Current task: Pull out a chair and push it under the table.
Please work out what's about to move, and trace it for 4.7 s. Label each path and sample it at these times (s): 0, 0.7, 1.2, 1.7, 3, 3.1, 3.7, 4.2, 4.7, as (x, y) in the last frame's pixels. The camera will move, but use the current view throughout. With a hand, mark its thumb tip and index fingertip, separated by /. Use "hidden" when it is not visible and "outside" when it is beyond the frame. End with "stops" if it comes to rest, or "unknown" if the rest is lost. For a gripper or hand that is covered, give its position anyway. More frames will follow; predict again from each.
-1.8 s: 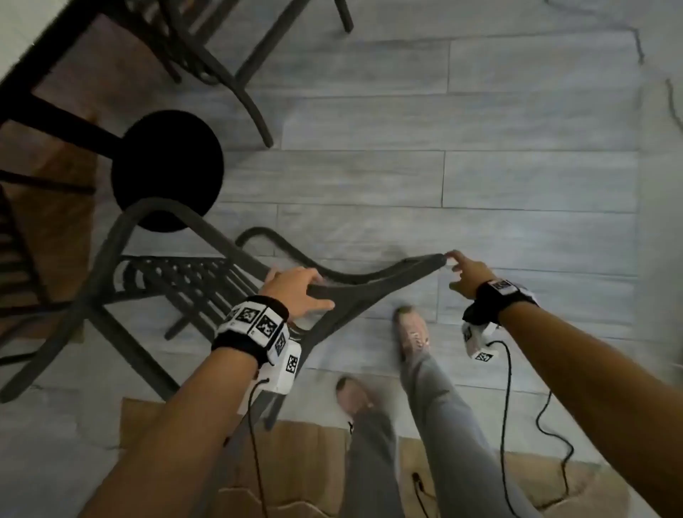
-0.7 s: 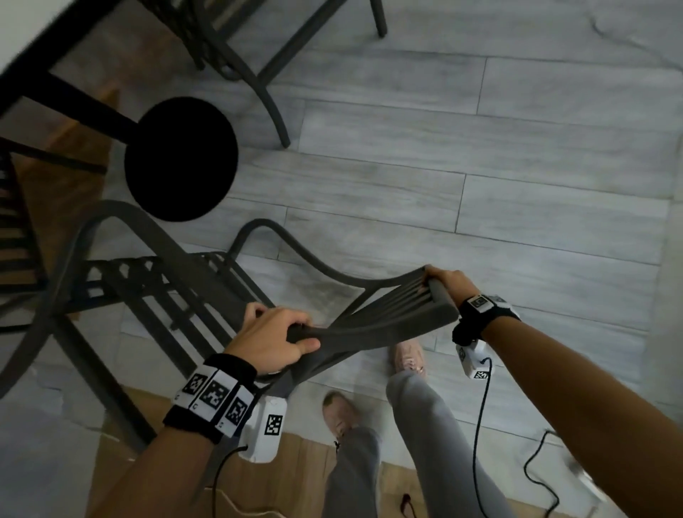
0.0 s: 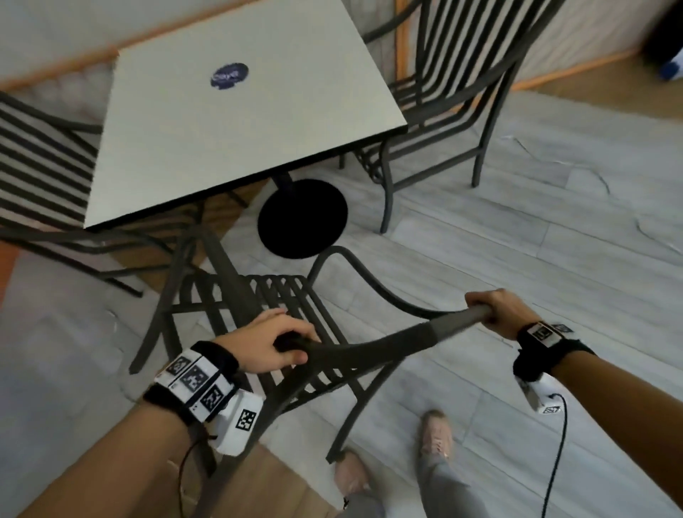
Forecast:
dark slatted metal armchair: (299, 331) (213, 356) (235, 345) (232, 351) (258, 368) (261, 366) (262, 312) (263, 274) (250, 271)
left hand: (307, 358)/(320, 345) (153, 403)/(166, 380) (160, 421)/(171, 394) (42, 398)/(112, 378) (157, 486)/(185, 447) (161, 473)/(195, 441) (156, 398)/(180, 379) (163, 352)/(173, 347) (131, 362)/(140, 337)
right hand: (489, 319)/(478, 315) (382, 276)/(363, 271) (278, 312)/(274, 314) (285, 334)/(269, 338) (330, 453)/(326, 423) (358, 447)/(344, 428) (326, 339)/(330, 342) (314, 293)/(316, 298) (243, 341)/(246, 307)

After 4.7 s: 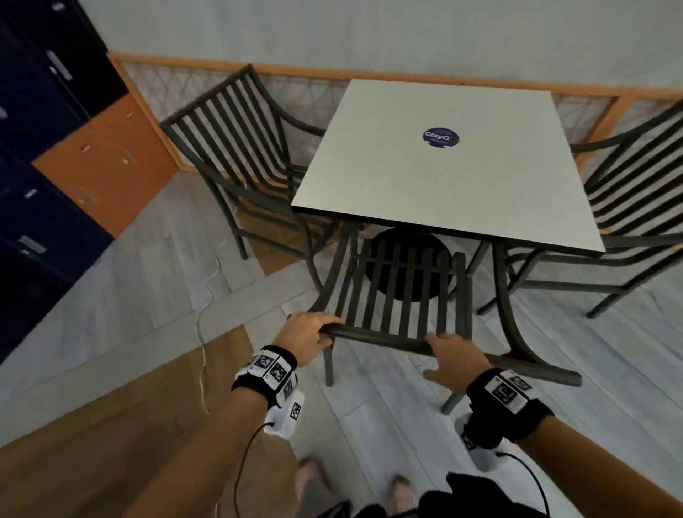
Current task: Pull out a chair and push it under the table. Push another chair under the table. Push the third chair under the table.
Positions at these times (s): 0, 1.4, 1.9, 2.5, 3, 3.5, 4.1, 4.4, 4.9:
dark slatted metal armchair: (406, 304) (410, 327) stops
dark slatted metal armchair: (261, 171) (261, 171) (256, 155) (262, 150) (263, 149) (263, 148) (261, 150) (261, 150) hidden
left hand: (330, 339)/(342, 323) (197, 172)/(199, 176) (202, 160)/(198, 163) (220, 162)/(217, 163) (221, 164)/(218, 168) (225, 166)/(221, 169) (233, 199)/(238, 199) unknown
right hand: (421, 371)/(425, 342) (248, 190)/(252, 183) (258, 199)/(257, 192) (279, 195)/(277, 188) (284, 196)/(279, 190) (289, 198)/(286, 191) (267, 219)/(270, 216) unknown

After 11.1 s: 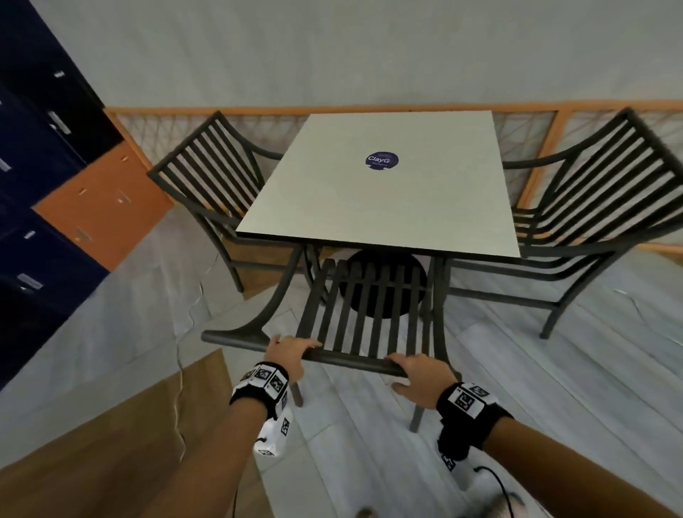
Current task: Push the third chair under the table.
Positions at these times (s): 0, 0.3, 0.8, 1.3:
left hand: (299, 365)/(323, 344) (317, 359)/(312, 362) (314, 367)/(310, 372) (298, 363)/(307, 371)
right hand: (392, 381)/(387, 361) (400, 367)/(392, 368) (397, 375)/(389, 374) (383, 381)/(386, 376)

